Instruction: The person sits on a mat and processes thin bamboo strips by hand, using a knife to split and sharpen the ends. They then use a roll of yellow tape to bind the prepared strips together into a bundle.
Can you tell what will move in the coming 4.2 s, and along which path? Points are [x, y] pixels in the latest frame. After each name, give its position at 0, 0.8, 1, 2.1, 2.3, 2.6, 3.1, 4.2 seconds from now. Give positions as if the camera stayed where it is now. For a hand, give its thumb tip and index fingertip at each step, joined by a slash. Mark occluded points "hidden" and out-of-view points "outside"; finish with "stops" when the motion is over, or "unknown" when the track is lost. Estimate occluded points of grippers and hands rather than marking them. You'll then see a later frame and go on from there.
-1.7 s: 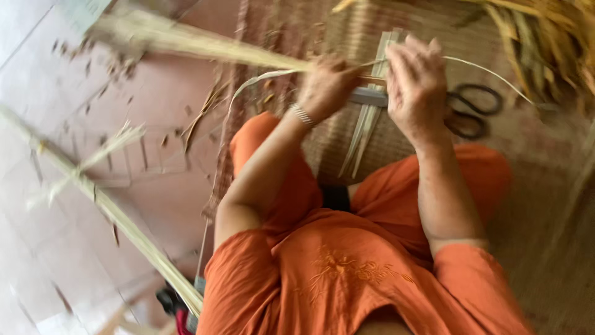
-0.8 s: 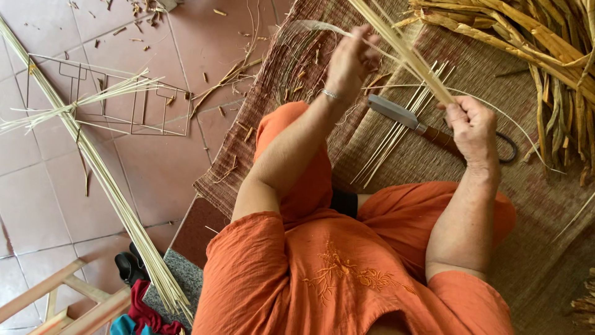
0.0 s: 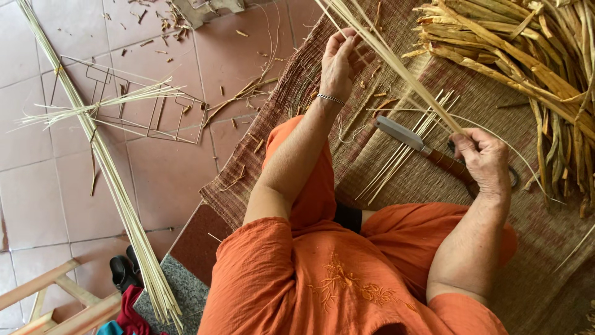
bundle of thin pale bamboo strips: [381, 48] [376, 9] outside [358, 120] [361, 122] [361, 121] [366, 123] [354, 126]
left hand: [349, 37]/[353, 29] outside outside [384, 126]/[392, 117] [389, 133]/[400, 124] [386, 127]/[399, 120] [386, 127]/[395, 118] [387, 129]/[393, 117]
right hand: [454, 135]/[454, 134] [388, 144]/[380, 141] [380, 148]/[387, 122] outside [546, 152]/[505, 111] [564, 144]/[518, 109] [502, 131]/[501, 133] [525, 140]/[517, 109]

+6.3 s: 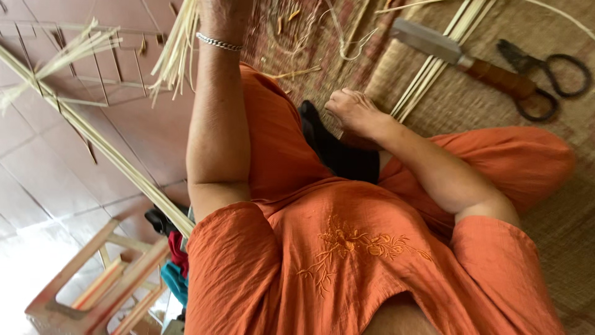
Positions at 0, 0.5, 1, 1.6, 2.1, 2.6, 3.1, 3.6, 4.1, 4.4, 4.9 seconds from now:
bundle of thin pale bamboo strips: hidden hidden [237, 24] [404, 7] [411, 9] outside outside [493, 4] outside outside [419, 20]
short brown dried fibre strip: [293, 73] [293, 73] [364, 5] [423, 35] [427, 31] [554, 31] outside outside outside outside [454, 14]
right hand: [334, 109]/[335, 110] [317, 71]/[314, 68] [372, 29]/[368, 19] [434, 25]/[433, 22] [450, 23]/[449, 29] outside/[588, 10] [473, 17]/[458, 2] outside [485, 10]/outside [472, 8]/[472, 9] [479, 2]/[483, 1]

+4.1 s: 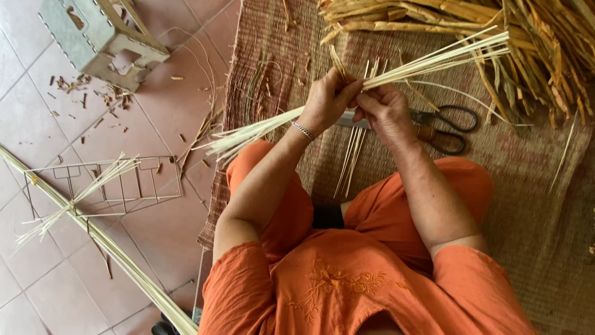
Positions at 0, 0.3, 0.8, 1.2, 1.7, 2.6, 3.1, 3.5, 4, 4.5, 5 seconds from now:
bundle of thin pale bamboo strips: [361, 87] [339, 91] [329, 107] [321, 111] [347, 82] [346, 94] [418, 109] [413, 112] [396, 112] [403, 109] [407, 114]
short brown dried fibre strip: [342, 71] [349, 89] [353, 100] hidden hidden hidden hidden hidden hidden hidden hidden
left hand: [360, 84]/[352, 82] [351, 84]/[340, 84] [357, 105]/[351, 103] [354, 117]/[365, 111] [354, 76]/[353, 74] [388, 115]/[387, 114] [413, 113]/[423, 102] [419, 100]/[429, 104] [404, 80]/[396, 68] [406, 71]/[410, 69] [408, 82]/[403, 85]
right hand: [362, 96]/[357, 88] [354, 97]/[355, 97] [358, 92]/[362, 92] [366, 92]/[369, 89] [354, 95]/[355, 87] [409, 97]/[406, 95] [428, 92]/[416, 97] [432, 87]/[424, 104] [395, 91]/[387, 99] [418, 86]/[411, 100] [394, 98]/[398, 118]

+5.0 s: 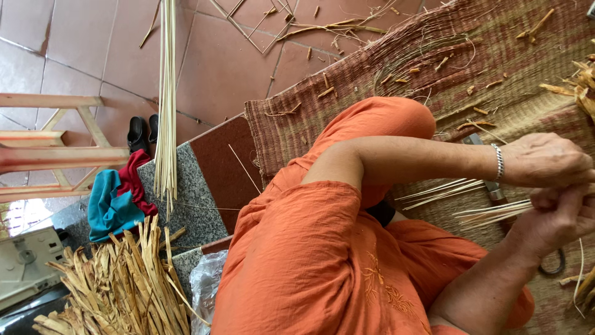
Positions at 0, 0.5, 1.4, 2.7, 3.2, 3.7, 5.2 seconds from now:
bundle of thin pale bamboo strips: [549, 201] [553, 195] [593, 163] hidden hidden hidden hidden
left hand: [578, 176]/[565, 171] [572, 171]/outside [562, 156]/[529, 159] unknown
right hand: [576, 187]/[553, 204] [590, 182]/[568, 191] [590, 182]/outside [565, 170]/[565, 163] [572, 167]/[561, 161] [582, 154]/[571, 147] outside

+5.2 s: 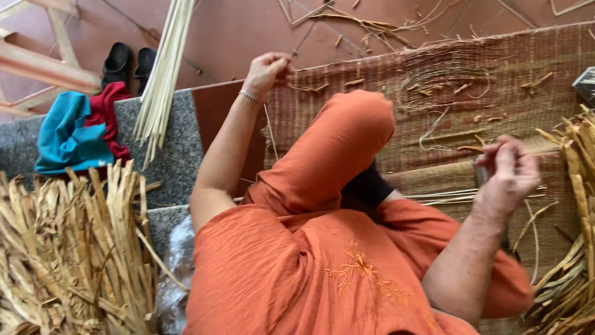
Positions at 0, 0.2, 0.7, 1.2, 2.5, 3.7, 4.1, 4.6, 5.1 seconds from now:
tied bundle of short bamboo strips: [114, 45] [114, 45] [114, 45] [114, 45] outside [337, 71] [362, 79] [364, 83] [367, 85]
rectangular wire frame: [307, 9] [307, 9] [307, 9] [133, 38] [349, 37] [377, 77] [394, 90] stops
left hand: [285, 59]/[290, 60] [236, 43]/[243, 41] [168, 41]/[162, 48] [150, 46]/[160, 55] [246, 62]/[240, 47] [327, 78]/[339, 73] [354, 91]/[362, 76] [358, 88]/[365, 76] [361, 92]/[367, 75]
right hand: [504, 144]/[499, 142] [433, 96]/[427, 96] [229, 75]/[226, 71] [218, 102]/[209, 90] [395, 10]/[368, 18] [359, 83]/[381, 60] [368, 66]/[378, 72] [365, 92]/[379, 90] [383, 85]/[385, 89]

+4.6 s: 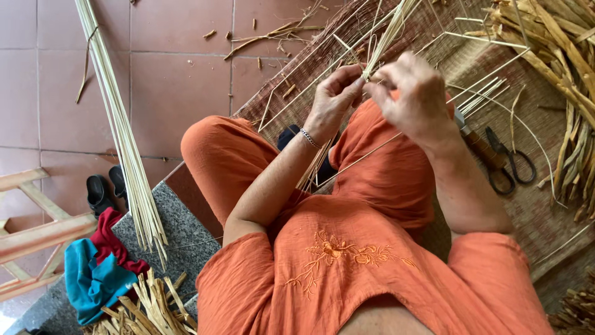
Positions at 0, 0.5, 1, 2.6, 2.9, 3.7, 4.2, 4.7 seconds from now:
tied bundle of short bamboo strips: [365, 76] [367, 78] [366, 82] [232, 31] outside outside outside [291, 1]
rectangular wire frame: [395, 84] [395, 84] [395, 84] [393, 45] [398, 28] [396, 5] stops
left hand: [359, 81]/[365, 68] [362, 85]/[367, 66] [365, 88]/[371, 68] outside outside outside outside [267, 0]/outside
right hand: [368, 87]/[382, 85] [385, 79]/[387, 84] [386, 86]/[388, 99] outside [418, 10]/[416, 11] outside outside outside

